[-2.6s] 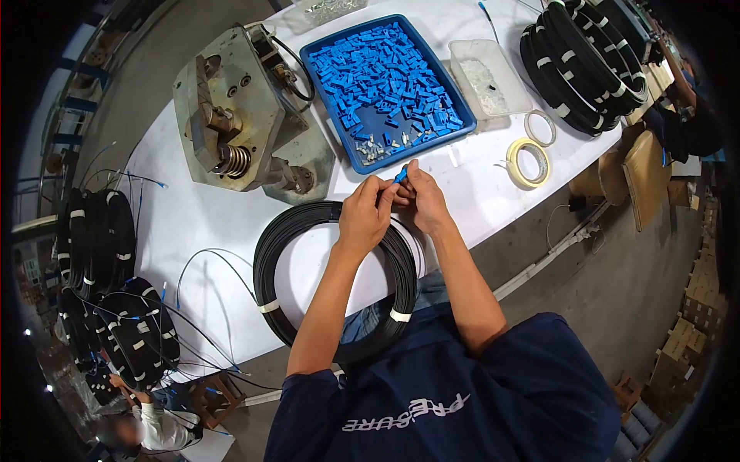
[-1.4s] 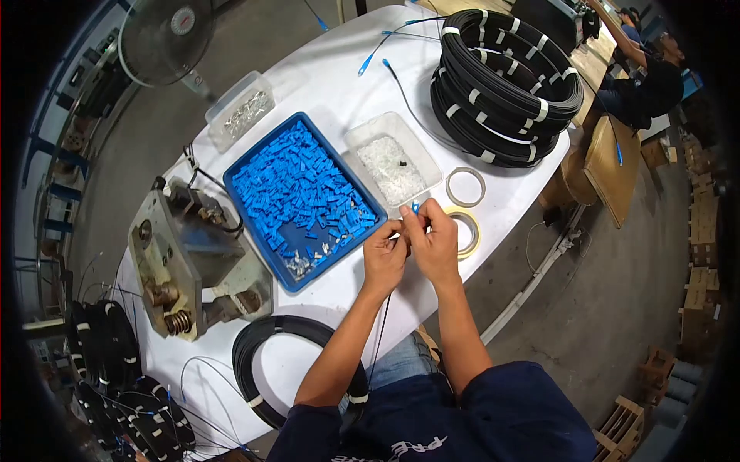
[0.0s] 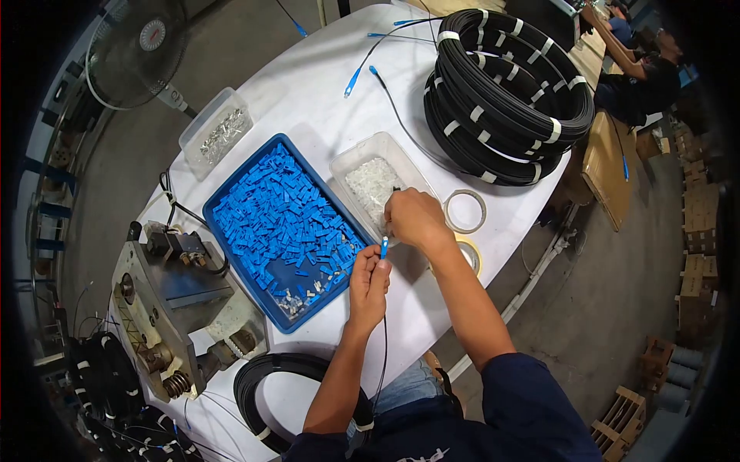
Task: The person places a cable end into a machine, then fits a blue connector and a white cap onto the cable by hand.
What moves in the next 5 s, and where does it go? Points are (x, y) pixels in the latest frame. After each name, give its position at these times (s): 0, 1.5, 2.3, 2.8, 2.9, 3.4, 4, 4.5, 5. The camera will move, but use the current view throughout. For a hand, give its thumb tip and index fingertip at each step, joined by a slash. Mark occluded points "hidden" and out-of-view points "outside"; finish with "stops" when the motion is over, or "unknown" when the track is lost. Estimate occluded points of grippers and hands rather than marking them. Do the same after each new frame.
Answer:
blue connector: (384, 247) (386, 257) (392, 261) (393, 266) (392, 265) (384, 260) (379, 260) (306, 287) (249, 363)
small white cap: hidden (391, 247) (396, 254) (397, 260) (397, 259) (387, 252) (382, 252) (298, 279) (241, 363)
left hand: (384, 260)/(388, 252) (382, 267)/(393, 261) (388, 270)/(393, 259) (391, 273)/(399, 262) (392, 273)/(399, 263) (374, 267)/(388, 288) (366, 267)/(384, 283) (316, 294)/(322, 284) (261, 361)/(255, 359)
right hand: (398, 221)/(395, 218) (395, 249)/(393, 241) (402, 259)/(400, 249) (400, 268)/(402, 262) (399, 269)/(400, 263) (387, 268)/(394, 248) (380, 270)/(383, 251) (347, 315)/(346, 289) (314, 361)/(312, 348)

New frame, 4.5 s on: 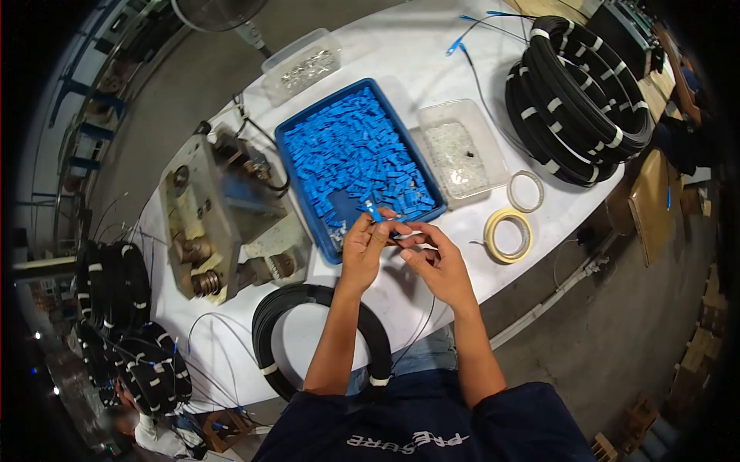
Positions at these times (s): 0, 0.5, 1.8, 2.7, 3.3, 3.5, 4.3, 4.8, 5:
black cable coil with tape bands: (321, 348) (310, 359) (317, 358) (310, 357) (305, 360) (306, 360) (302, 360) (292, 370) (293, 370)
blue connector: (375, 214) (286, 284) (264, 293) hidden hidden hidden hidden hidden hidden
small white cap: (369, 204) (278, 283) hidden hidden hidden hidden hidden hidden hidden
left hand: (384, 222)/(390, 215) (300, 285)/(294, 282) (272, 291)/(268, 291) (277, 322)/(261, 299) (272, 327)/(229, 309) (274, 324)/(224, 305) (255, 301)/(246, 287) (250, 333)/(248, 334) (230, 332)/(234, 339)
right hand: (406, 252)/(410, 228) (356, 295)/(356, 282) (306, 285)/(313, 280) (305, 311)/(300, 289) (306, 308)/(301, 286) (306, 309)/(301, 286) (299, 311)/(278, 288) (279, 319)/(273, 314) (283, 329)/(282, 324)

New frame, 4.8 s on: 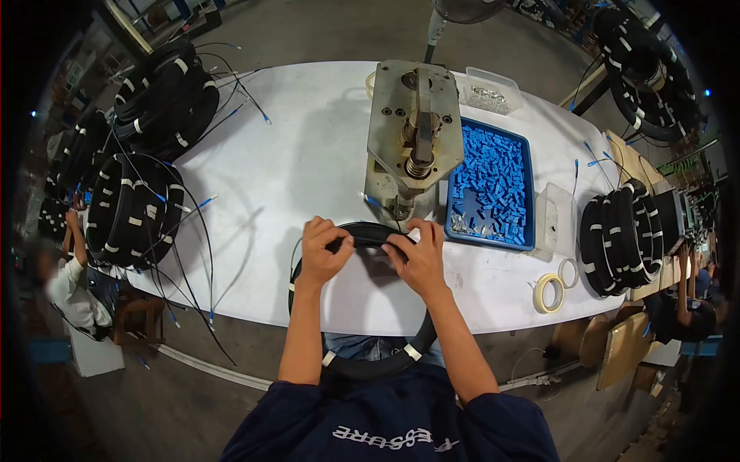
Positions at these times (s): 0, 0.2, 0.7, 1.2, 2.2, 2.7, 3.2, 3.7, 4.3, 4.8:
left hand: (347, 240)/(343, 240) (318, 228)/(314, 236) (380, 242)/(384, 235) (358, 225)/(354, 223) (385, 219)/(383, 213) (381, 216)/(379, 209) stops
right hand: (392, 246)/(395, 238) (391, 256)/(397, 251) (396, 248)/(394, 240) (409, 234)/(412, 227) (414, 223)/(418, 217) (414, 214)/(412, 210) stops

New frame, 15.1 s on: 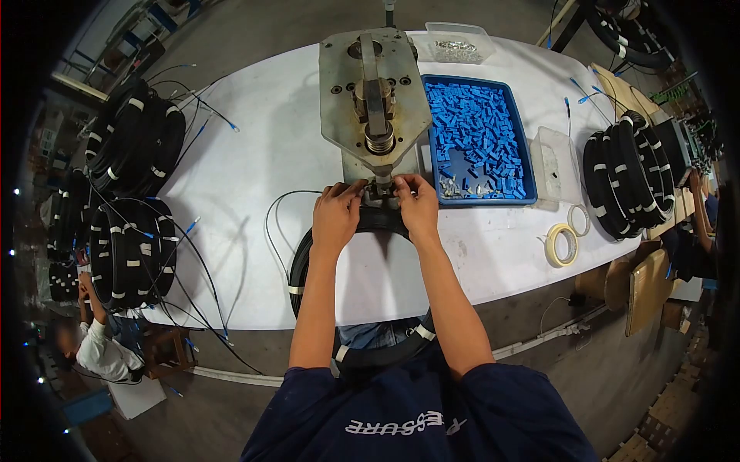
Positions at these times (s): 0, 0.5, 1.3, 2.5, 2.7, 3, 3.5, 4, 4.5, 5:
black cable coil with tape bands: (364, 288) (364, 288) (364, 288) (364, 288) (364, 288) (364, 288) (370, 289) (371, 291) (382, 301) (401, 294)
left hand: (357, 194)/(363, 181) (358, 194)/(363, 182) (356, 196)/(362, 183) (357, 196)/(362, 185) (357, 195)/(362, 187) (357, 195)/(363, 184) (357, 196)/(363, 183) (360, 198)/(362, 186) (394, 220)/(392, 210) (452, 227)/(450, 216)
right hand: (397, 179)/(395, 184) (397, 179)/(395, 184) (397, 179)/(396, 182) (397, 179)/(396, 182) (398, 179)/(396, 182) (398, 179)/(396, 183) (398, 180)/(397, 181) (397, 180)/(396, 181) (429, 206)/(428, 205) (479, 204)/(473, 202)

